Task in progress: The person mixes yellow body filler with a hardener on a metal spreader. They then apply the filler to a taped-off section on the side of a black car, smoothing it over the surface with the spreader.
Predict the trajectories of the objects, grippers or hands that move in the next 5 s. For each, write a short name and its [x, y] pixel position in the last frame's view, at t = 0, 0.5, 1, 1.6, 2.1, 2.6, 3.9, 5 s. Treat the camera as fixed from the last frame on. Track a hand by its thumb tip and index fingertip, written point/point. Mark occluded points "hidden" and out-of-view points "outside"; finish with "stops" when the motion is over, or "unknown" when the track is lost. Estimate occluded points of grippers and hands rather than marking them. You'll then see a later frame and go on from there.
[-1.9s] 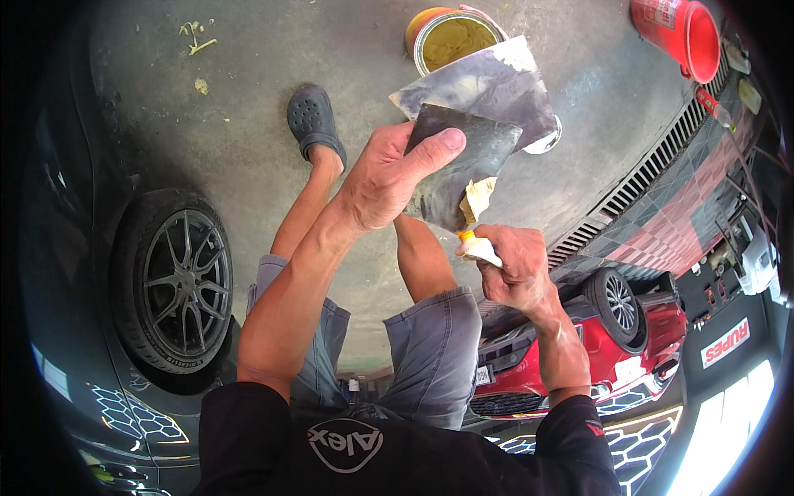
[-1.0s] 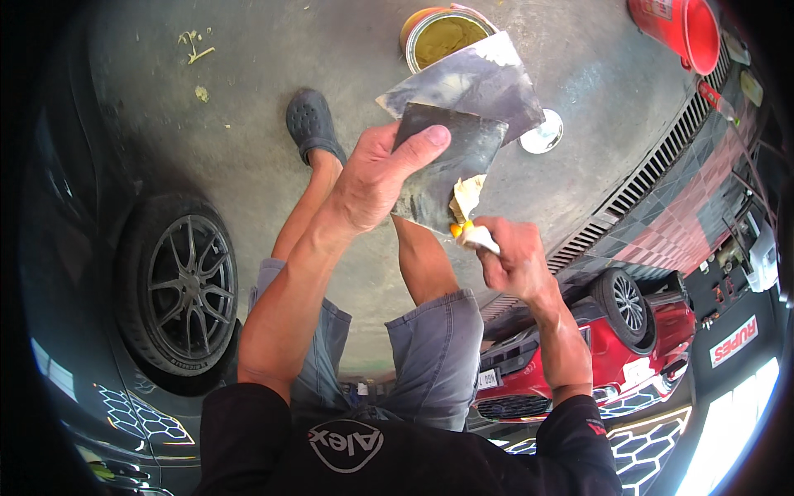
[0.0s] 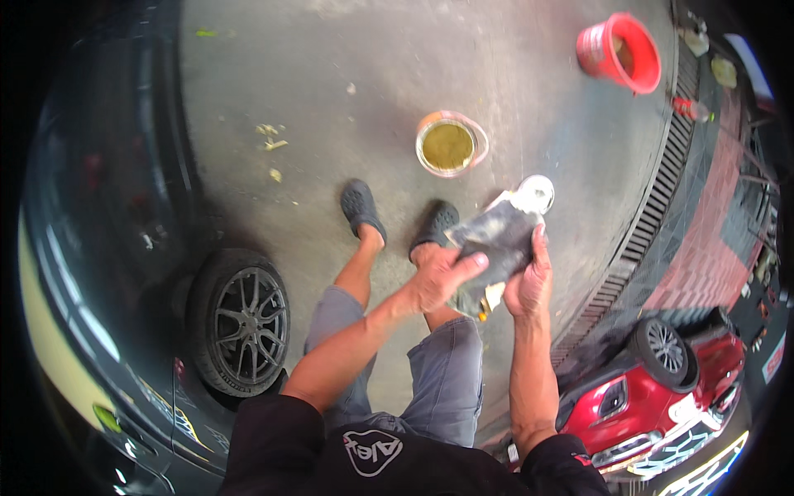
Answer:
small dark metal spreader: [478, 295] outside outside outside outside outside outside outside
large gray metal spreader: [499, 238] outside hidden outside outside outside outside outside
left hand: [480, 262]/[490, 256] outside outside outside outside outside outside outside
right hand: [550, 231]/[523, 215] outside unknown

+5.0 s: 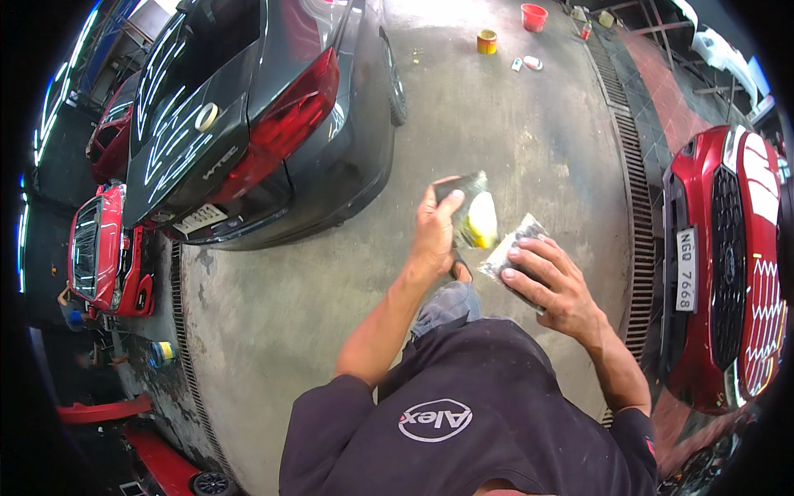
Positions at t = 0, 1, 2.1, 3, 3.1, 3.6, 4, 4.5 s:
small dark metal spreader: [469, 211] [310, 374] [288, 417] [327, 441] [315, 434] [330, 435] [320, 423] [332, 444]
large gray metal spreader: [519, 258] [380, 411] [342, 458] [372, 460] [344, 470] [372, 454] [373, 453] [361, 457]
left hand: [463, 195]/[466, 183] [299, 368]/[295, 352] [277, 414]/[274, 402] [311, 432]/[310, 421] [305, 431]/[306, 420] [317, 432]/[317, 419] [308, 418]/[306, 407] [311, 437]/[312, 427]
right hand: [530, 294]/[504, 275] [398, 429]/[356, 430] [366, 472]/[330, 471] [389, 472]/[352, 472] [375, 481]/[336, 487] [391, 465]/[355, 467] [391, 469]/[349, 469] [381, 467]/[350, 465]

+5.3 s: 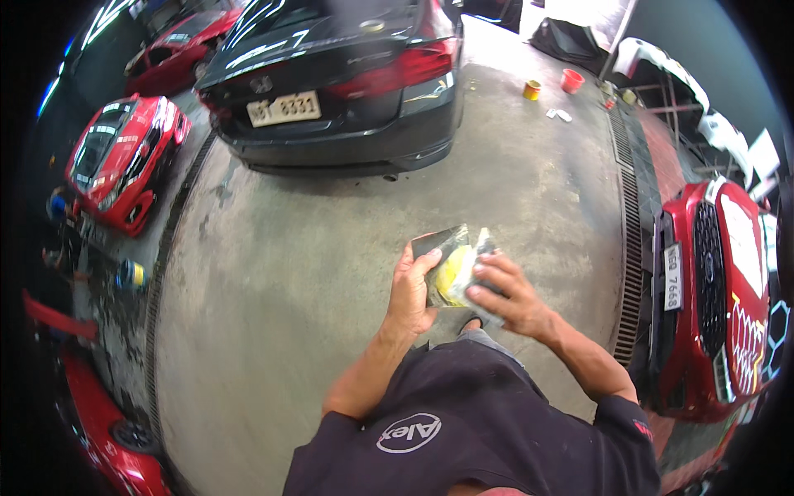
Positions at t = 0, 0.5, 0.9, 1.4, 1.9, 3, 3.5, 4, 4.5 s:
small dark metal spreader: [444, 267] [459, 260] [438, 249] [440, 259] [447, 250] [448, 270] [429, 224] [483, 218] [546, 189]
large gray metal spreader: [484, 275] [487, 259] [460, 286] [498, 286] [472, 284] [496, 263] [493, 276] [536, 228] [580, 222]
left hand: [439, 252]/[443, 238] [445, 252]/[449, 237] [429, 238]/[435, 222] [436, 247]/[443, 229] [438, 242]/[445, 226] [438, 249]/[444, 233] [426, 212]/[428, 199] [479, 202]/[483, 189] [542, 173]/[544, 166]
right hand: [486, 311]/[470, 293] [500, 295]/[462, 278] [477, 325]/[453, 305] [501, 315]/[468, 296] [483, 321]/[457, 302] [499, 304]/[479, 280] [484, 314]/[464, 294] [536, 260]/[522, 239] [574, 249]/[566, 223]

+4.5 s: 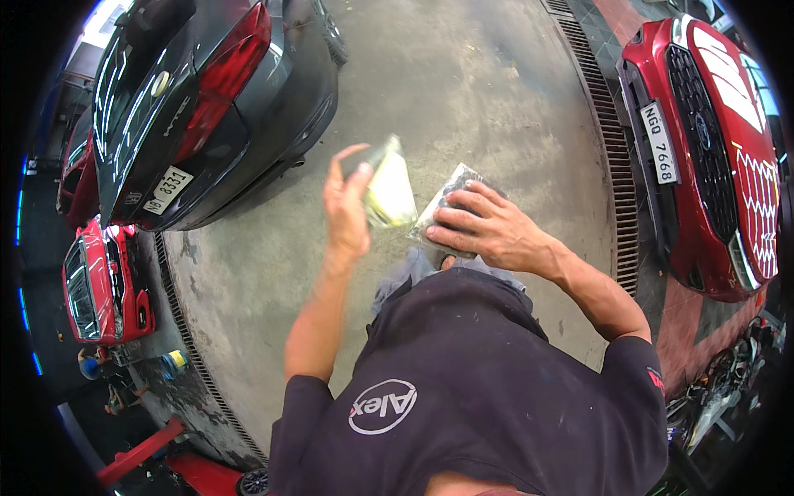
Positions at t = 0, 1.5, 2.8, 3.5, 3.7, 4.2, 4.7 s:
small dark metal spreader: [385, 186] outside outside outside outside outside outside
large gray metal spreader: [454, 211] outside outside outside outside outside outside
left hand: [368, 171]/[371, 152] outside outside outside outside outside outside
right hand: [458, 249]/[422, 236] [428, 5]/outside outside outside outside outside outside

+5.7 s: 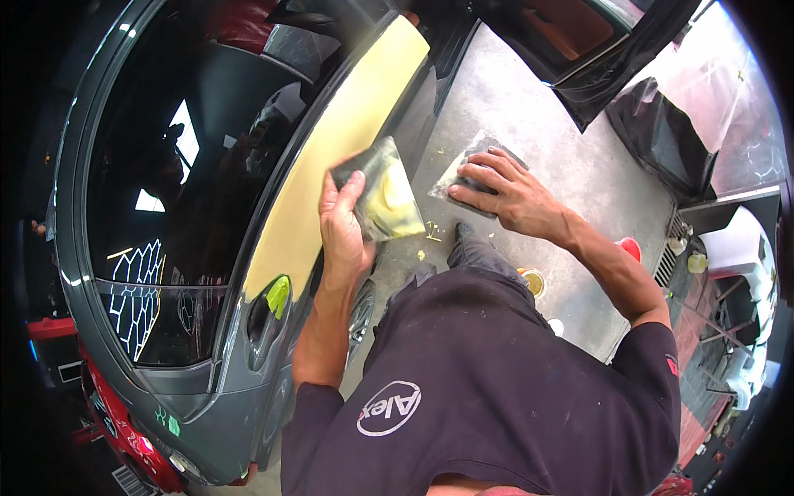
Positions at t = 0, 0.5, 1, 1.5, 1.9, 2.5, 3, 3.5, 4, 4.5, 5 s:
small dark metal spreader: [380, 190] [395, 179] [382, 200] [389, 198] [388, 213] [398, 186] [393, 191] [407, 187] [360, 168] [265, 164] [266, 173]
large gray metal spreader: [474, 174] [450, 194] [463, 174] [448, 220] [451, 195] [454, 209] [477, 173] [433, 207] [441, 214] [430, 150] [365, 102]
left hand: [363, 176]/[364, 153] [378, 164]/[381, 146] [366, 182]/[369, 163] [373, 179]/[378, 163] [371, 192]/[373, 167] [380, 171]/[379, 153] [377, 175]/[380, 156] [386, 172]/[392, 154] [333, 150]/[337, 135] [251, 144]/[262, 135] [250, 157]/[263, 148]
right hand: [486, 206]/[447, 193] [466, 226]/[424, 220] [478, 208]/[438, 194] [461, 253]/[418, 243] [462, 232]/[439, 211] [466, 249]/[426, 234] [492, 210]/[450, 195] [459, 245]/[426, 227] [459, 231]/[428, 211] [457, 137]/[425, 142] [366, 134]/[352, 112]

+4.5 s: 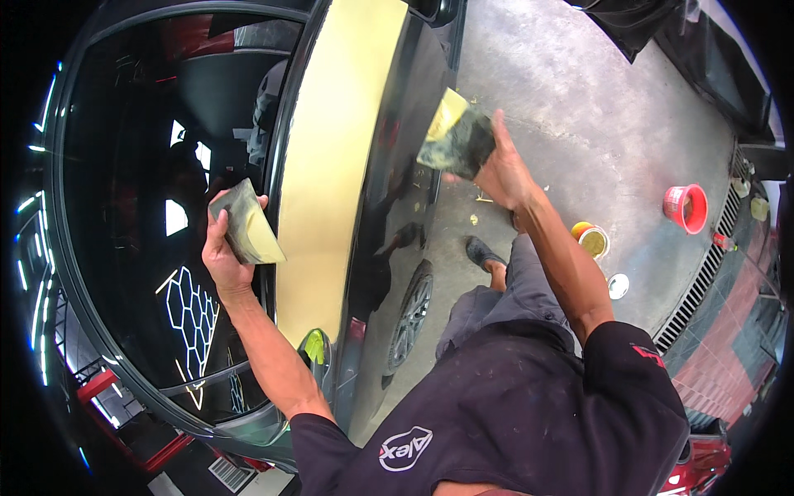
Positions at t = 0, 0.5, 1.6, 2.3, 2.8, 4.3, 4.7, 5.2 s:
small dark metal spreader: [248, 224] [252, 238] [254, 251] [254, 257] [254, 256] [256, 254] [256, 247] [263, 236]
large gray metal spreader: [457, 136] [349, 90] [355, 51] [370, 26] [353, 43] [373, 29] [358, 87] [346, 149]
left hand: [221, 213]/[231, 190] [226, 229]/[238, 206] [230, 244]/[241, 227] [233, 250]/[243, 236] [234, 248]/[244, 232] [236, 247]/[245, 231] [236, 238]/[247, 221] [236, 223]/[248, 201]
right hand: [491, 114]/[447, 122] [364, 131]/[335, 111] [374, 84]/[341, 68] [382, 56]/[352, 42] [372, 73]/[339, 57] [386, 64]/[355, 48] [377, 121]/[345, 100] [360, 192]/[325, 170]

